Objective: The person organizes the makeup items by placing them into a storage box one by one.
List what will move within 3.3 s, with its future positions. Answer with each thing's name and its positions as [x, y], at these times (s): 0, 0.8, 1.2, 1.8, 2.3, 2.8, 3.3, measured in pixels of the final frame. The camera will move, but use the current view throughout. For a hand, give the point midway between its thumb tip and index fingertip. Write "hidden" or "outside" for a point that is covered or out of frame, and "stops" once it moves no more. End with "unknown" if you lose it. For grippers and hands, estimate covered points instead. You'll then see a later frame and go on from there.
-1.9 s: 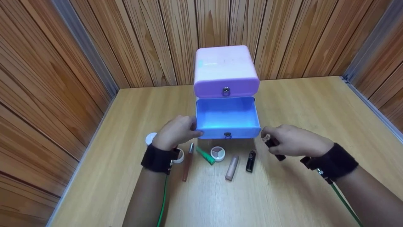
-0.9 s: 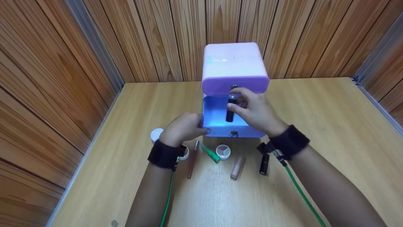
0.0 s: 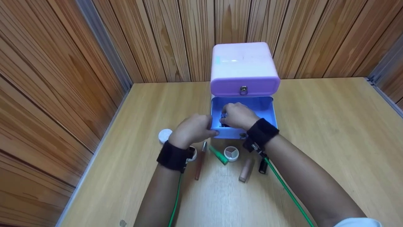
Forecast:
black lipstick with clear cap: [263, 165] [263, 165] [263, 165] [267, 164] [271, 168] [261, 154] [249, 138]
right hand: [224, 118] [225, 114] [252, 115] [270, 158] [267, 163] [254, 148] [246, 130]

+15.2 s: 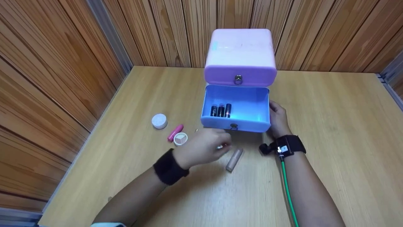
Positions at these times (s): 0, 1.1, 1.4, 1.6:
beige lipstick tube: [234, 160] [247, 150] [246, 141] [244, 131]
left hand: [232, 147] [246, 158] [247, 150] [249, 134]

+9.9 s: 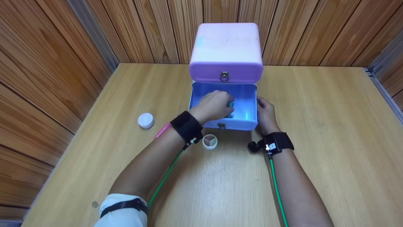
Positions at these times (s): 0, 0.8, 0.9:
left hand: [232, 110] [226, 97] [222, 96]

